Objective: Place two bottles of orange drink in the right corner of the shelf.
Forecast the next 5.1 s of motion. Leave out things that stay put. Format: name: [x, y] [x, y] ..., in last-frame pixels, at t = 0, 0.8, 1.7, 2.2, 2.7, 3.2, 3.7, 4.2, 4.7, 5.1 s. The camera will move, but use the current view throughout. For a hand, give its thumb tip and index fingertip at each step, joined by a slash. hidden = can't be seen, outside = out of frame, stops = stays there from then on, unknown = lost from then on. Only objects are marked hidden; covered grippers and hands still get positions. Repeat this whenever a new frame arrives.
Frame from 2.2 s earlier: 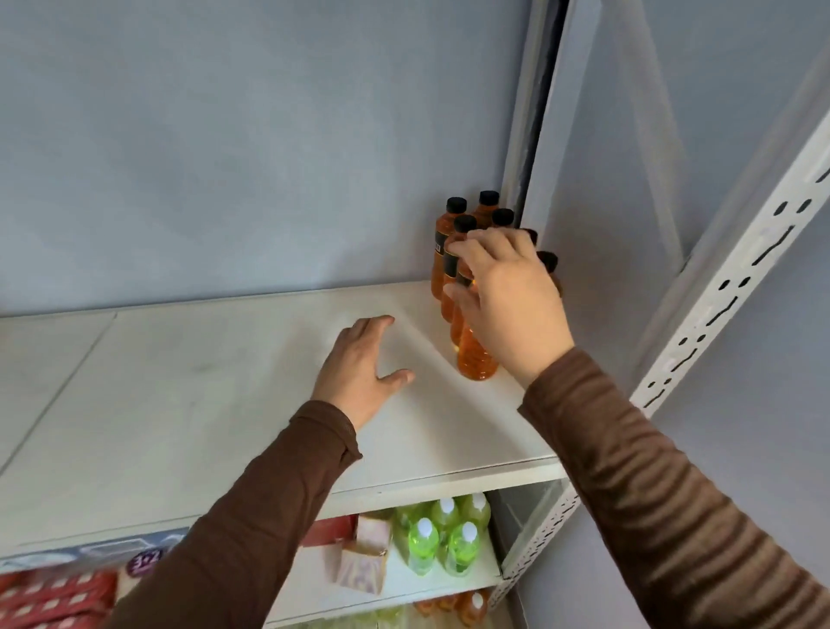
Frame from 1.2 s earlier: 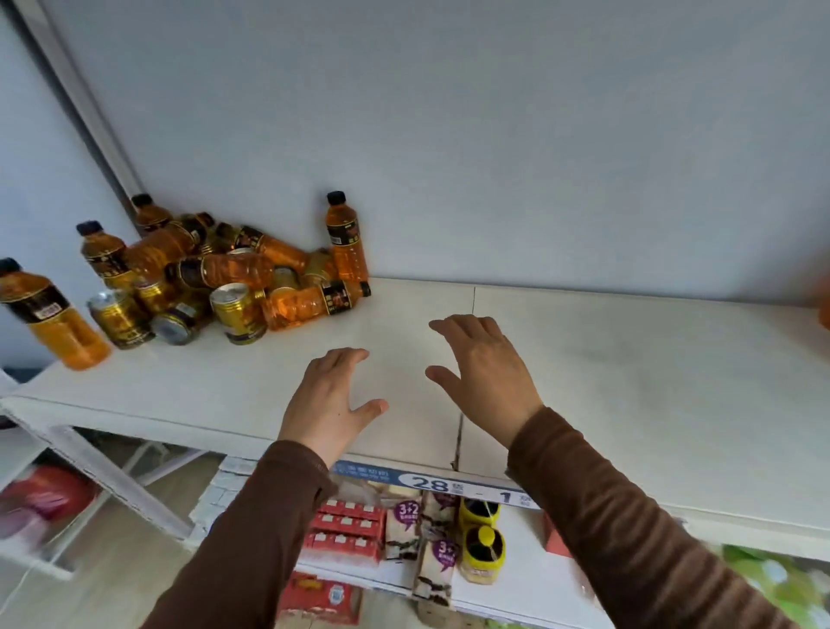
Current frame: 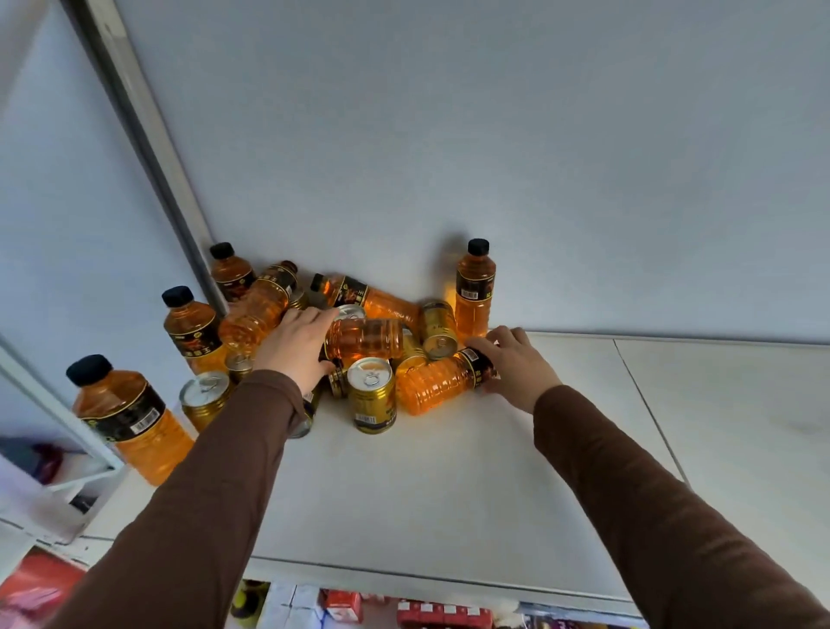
orange drink bottle with black cap: [359, 340] [433, 321] [500, 387] [493, 385] [524, 403] outside outside outside outside outside
orange drink bottle with black cap: [442, 380] [479, 384] [572, 380] [566, 380] [601, 394] outside outside outside outside outside
left hand: [334, 363]/[335, 306] [416, 343]/[416, 295] [524, 392]/[539, 294] [518, 424]/[490, 357] [537, 448]/[521, 390] outside/[820, 489] outside outside outside outside
right hand: [479, 386]/[468, 335] [513, 399]/[510, 362] [564, 370]/[576, 312] [569, 342]/[577, 309] [609, 355]/[616, 344] outside outside outside outside outside

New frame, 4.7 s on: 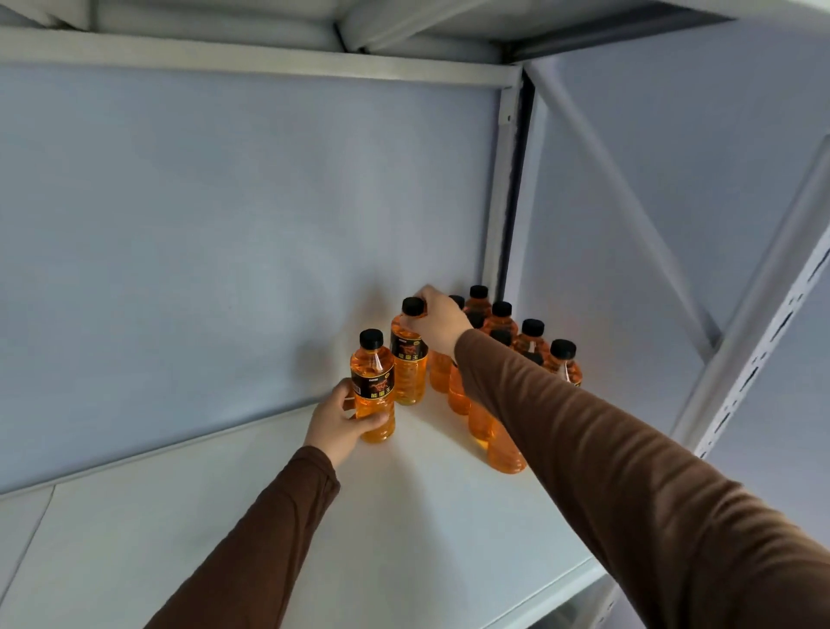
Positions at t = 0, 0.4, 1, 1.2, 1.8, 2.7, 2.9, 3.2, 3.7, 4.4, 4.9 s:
orange drink bottle with black cap: [373, 386] [379, 374] [376, 365] stops
left hand: [389, 413]/[371, 383] [395, 399]/[376, 372] [394, 403]/[371, 380] [394, 400]/[371, 378] [395, 399]/[373, 375] [358, 414]/[344, 370] [317, 426]/[302, 377] [198, 495]/[177, 434] outside outside unknown
right hand: [401, 317]/[412, 308] [403, 319]/[412, 307] [422, 312]/[416, 304] [417, 314]/[411, 304] [419, 313]/[409, 302] [397, 326]/[392, 305] [369, 364]/[362, 342] [274, 436]/[267, 401] outside outside unknown

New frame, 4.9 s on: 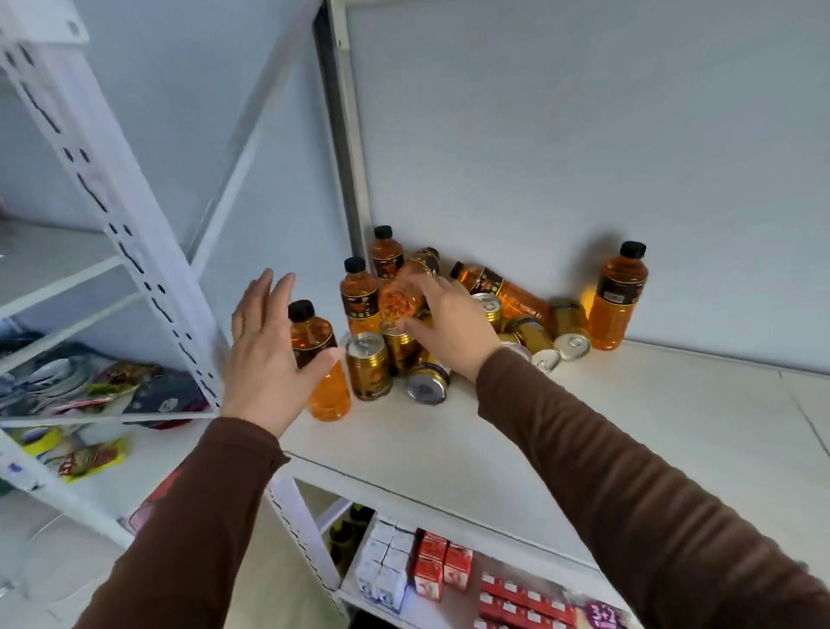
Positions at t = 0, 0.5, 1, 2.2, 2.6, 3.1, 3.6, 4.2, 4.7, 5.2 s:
orange drink bottle with black cap: [318, 361] [314, 358] [320, 364] [540, 397] [540, 404] [552, 410] outside outside outside outside
orange drink bottle with black cap: [405, 288] [407, 284] [416, 282] [627, 396] [620, 396] [633, 405] outside hidden hidden outside
left hand: [334, 346]/[290, 274] [341, 371]/[279, 311] [343, 382]/[311, 352] [571, 438]/[537, 369] [539, 457]/[533, 396] [561, 465]/[554, 404] outside outside outside outside
right hand: [402, 321]/[409, 278] [394, 276]/[430, 265] [406, 269]/[446, 257] [588, 416]/[643, 383] [603, 390]/[649, 350] [639, 358]/[666, 355] outside unknown

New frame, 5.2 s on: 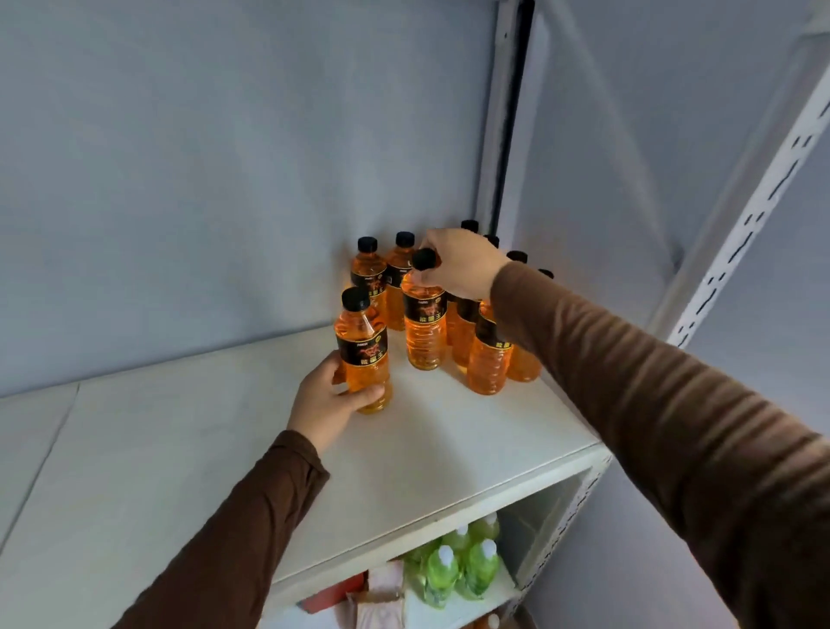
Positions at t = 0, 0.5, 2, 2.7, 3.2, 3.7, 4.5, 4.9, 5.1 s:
orange drink bottle with black cap: [363, 351] [379, 321] [382, 306] stops
left hand: [383, 385]/[366, 353] [394, 350]/[373, 325] [399, 342]/[371, 319] [399, 341]/[369, 318] [390, 356]/[364, 328] [316, 389]/[296, 354] outside outside outside
right hand: [412, 274]/[424, 256] [419, 263]/[424, 249] [420, 265]/[417, 245] [417, 262]/[420, 244] [421, 260]/[420, 238] [358, 318]/[352, 294] outside outside outside

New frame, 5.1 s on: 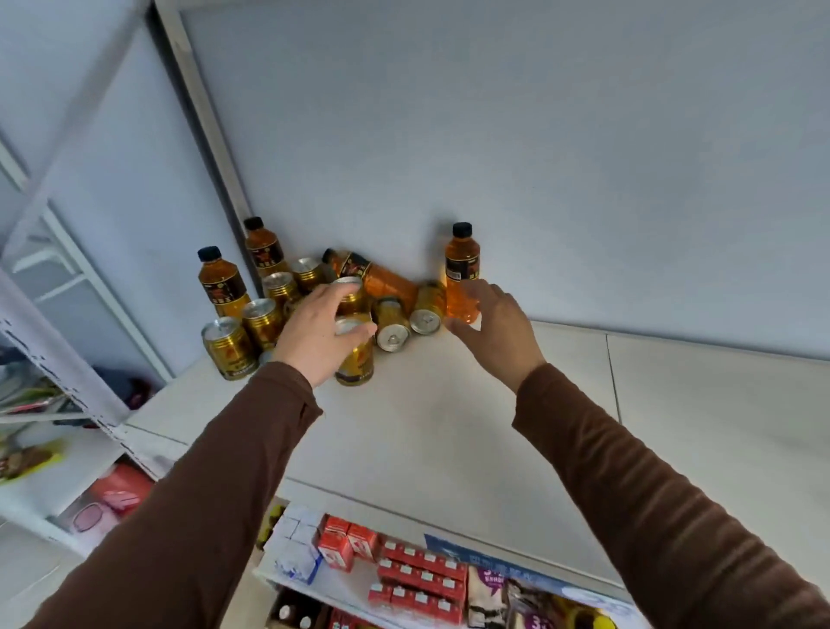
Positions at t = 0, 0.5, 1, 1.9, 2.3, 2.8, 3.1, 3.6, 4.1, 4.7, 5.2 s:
orange drink bottle with black cap: [372, 278] [372, 278] [377, 281] [456, 319] [466, 332] [478, 332] [483, 335] [659, 411] outside outside outside
orange drink bottle with black cap: [462, 272] [462, 272] [462, 276] [533, 336] [538, 344] [540, 345] [546, 353] [790, 495] outside outside outside
left hand: [373, 325]/[360, 288] [339, 267]/[319, 246] [339, 249]/[335, 250] [469, 266]/[467, 259] [478, 292]/[485, 271] [482, 375]/[466, 335] [484, 377]/[474, 341] [654, 488]/[647, 423] outside outside outside
right hand: [448, 320]/[462, 286] [452, 255]/[477, 236] [450, 238]/[473, 231] [522, 284]/[551, 291] [520, 296]/[565, 304] [531, 301]/[552, 300] [542, 310]/[562, 311] [826, 440]/outside unknown

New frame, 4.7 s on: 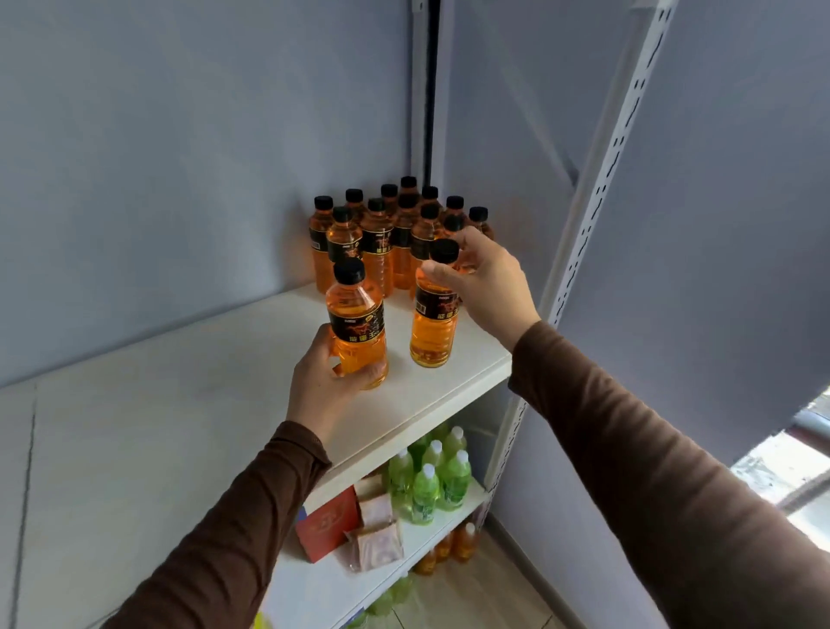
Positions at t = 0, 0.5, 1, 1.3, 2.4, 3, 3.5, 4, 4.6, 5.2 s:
orange drink bottle with black cap: [357, 324] [366, 291] [369, 280] [368, 277] [366, 274] [371, 271] [371, 271] hidden hidden hidden
orange drink bottle with black cap: [437, 305] [406, 260] [404, 258] [406, 257] [405, 258] [406, 259] [406, 259] hidden hidden hidden
left hand: [385, 362]/[358, 327] [388, 320]/[356, 297] [390, 304]/[357, 286] [390, 309]/[356, 288] [387, 309]/[354, 290] [370, 318]/[339, 287] [264, 396]/[226, 355] outside unknown
right hand: [424, 261]/[445, 244] [384, 231]/[397, 215] [385, 232]/[394, 211] [396, 223]/[388, 203] [397, 221]/[388, 208] [400, 215]/[391, 196] [308, 340]/[288, 303] outside outside unknown

